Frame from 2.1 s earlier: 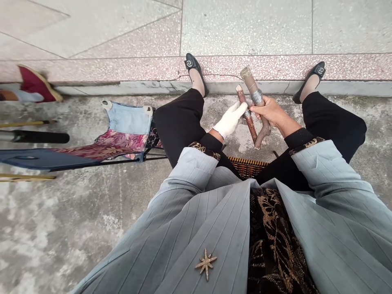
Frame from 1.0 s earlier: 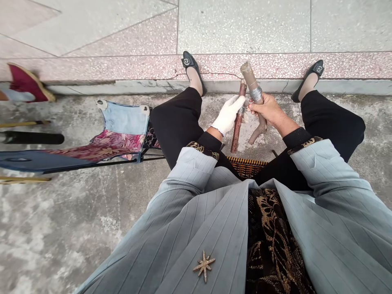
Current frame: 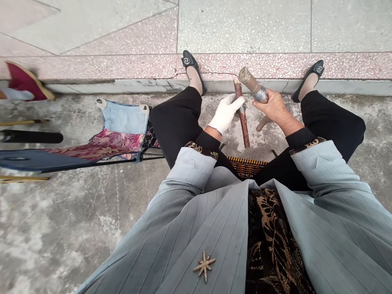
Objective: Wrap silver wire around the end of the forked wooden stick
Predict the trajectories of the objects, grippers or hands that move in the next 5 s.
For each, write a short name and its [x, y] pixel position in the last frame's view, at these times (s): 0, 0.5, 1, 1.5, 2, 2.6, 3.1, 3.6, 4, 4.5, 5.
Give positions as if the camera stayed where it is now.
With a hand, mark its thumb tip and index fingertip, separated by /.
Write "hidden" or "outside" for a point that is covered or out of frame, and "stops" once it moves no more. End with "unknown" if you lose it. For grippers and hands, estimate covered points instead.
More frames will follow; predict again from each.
thick crooked wooden stick with silver wire coil: [262, 101] [263, 101] [261, 102] [265, 101] [265, 100] [265, 98] [268, 96] [264, 108] [266, 98] [274, 90] [261, 122]
thin straight reddish stick wound with wire: [243, 114] [243, 114] [243, 120] [246, 119] [244, 117] [245, 121] [243, 109] [248, 127] [233, 130] [234, 135] [254, 135]
left hand: [245, 96]/[245, 101] [247, 98]/[244, 101] [247, 98]/[244, 103] [252, 106]/[254, 95] [250, 107]/[251, 103] [252, 106]/[251, 93] [246, 115]/[247, 95] [251, 121]/[253, 119] [249, 122]/[250, 124] [247, 129]/[250, 128] [249, 102]/[246, 107]

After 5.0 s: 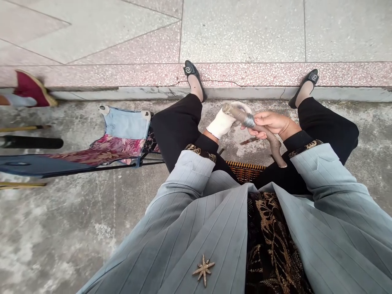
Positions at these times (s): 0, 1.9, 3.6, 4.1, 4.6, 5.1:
thick crooked wooden stick with silver wire coil: [258, 127] [263, 127] [265, 94] [263, 108] [264, 83] [260, 110]
thin straight reddish stick wound with wire: [253, 140] hidden hidden [237, 108] [235, 141] [226, 144]
left hand: [247, 108]/[244, 113] [241, 115]/[243, 117] unknown
right hand: [255, 121]/[248, 128] [258, 133]/[258, 129] [260, 102]/[256, 103] [259, 114]/[262, 115] [257, 82]/[261, 90] [258, 115]/[257, 114]

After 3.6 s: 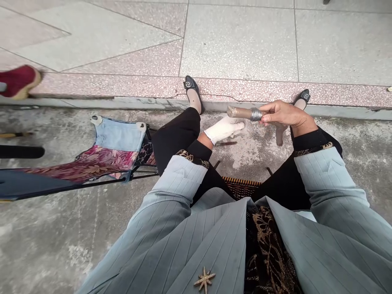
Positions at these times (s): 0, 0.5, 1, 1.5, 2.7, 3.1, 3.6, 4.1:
thick crooked wooden stick with silver wire coil: [264, 115] [261, 126] [263, 105] [258, 126] [256, 136] [263, 108] [257, 137] [261, 108]
thin straight reddish stick wound with wire: hidden [236, 125] [234, 158] [225, 161] [232, 145] [233, 144] [238, 140] [234, 150]
right hand: [259, 123]/[256, 122] [258, 131]/[260, 132] [257, 104]/[260, 110] [256, 131]/[255, 130] [255, 143]/[250, 143] [256, 111]/[258, 114] [256, 143]/[252, 142] [255, 108]/[256, 112]

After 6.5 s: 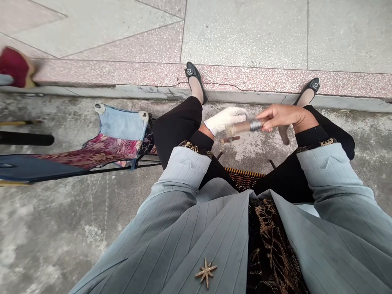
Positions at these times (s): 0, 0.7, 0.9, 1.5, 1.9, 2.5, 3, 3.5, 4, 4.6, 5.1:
thick crooked wooden stick with silver wire coil: [262, 123] [264, 127] [263, 115] [266, 103] [290, 74] [287, 89] [278, 88] [267, 96] [265, 100] [266, 126] [272, 95]
thin straight reddish stick wound with wire: [230, 140] [225, 133] [231, 131] [250, 126] [247, 118] [247, 122] [252, 129] [247, 140] [243, 152] [232, 141] [237, 140]
left hand: [250, 118]/[246, 122] [249, 120]/[246, 124] [250, 114]/[247, 120] [251, 134]/[258, 119] [249, 123]/[254, 100] [244, 124]/[254, 121] [250, 131]/[257, 127] unknown
right hand: [263, 131]/[255, 129] [265, 134]/[256, 132] [262, 124]/[253, 120] [272, 106]/[254, 106] [295, 72]/[278, 74] [290, 85]/[271, 86] [273, 77]/[271, 84] [262, 96]/[259, 94] [258, 98]/[261, 102] [265, 130]/[265, 130] [264, 93]/[268, 98]

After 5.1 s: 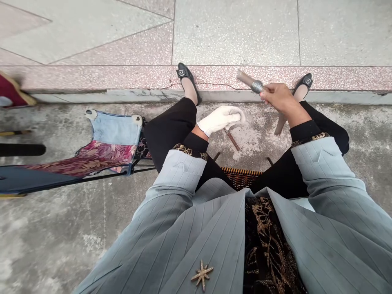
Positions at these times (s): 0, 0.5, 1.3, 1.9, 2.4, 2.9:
thick crooked wooden stick with silver wire coil: [265, 92] [256, 132] [257, 127] [263, 96] [266, 101] hidden
thin straight reddish stick wound with wire: [232, 140] [235, 133] [235, 139] [239, 138] [229, 132] [231, 137]
right hand: [256, 91]/[261, 96] [258, 140]/[256, 138] [256, 134]/[256, 133] [253, 96]/[261, 102] [262, 108]/[259, 110] unknown

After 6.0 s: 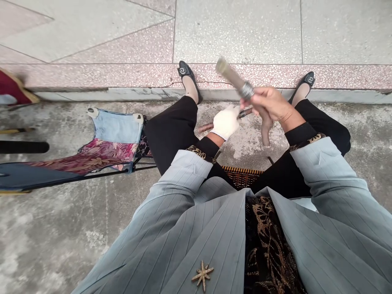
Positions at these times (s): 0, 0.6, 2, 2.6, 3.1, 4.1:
thick crooked wooden stick with silver wire coil: [253, 98] [296, 71] [264, 100] [259, 124] [263, 94] [284, 69]
thin straight reddish stick wound with wire: [237, 109] [235, 108] hidden [224, 140] [227, 132] [233, 117]
right hand: [248, 103]/[247, 104] [297, 58]/[282, 70] [259, 105]/[257, 107] [258, 131]/[255, 129] [258, 94]/[258, 94] [289, 62]/[276, 64]

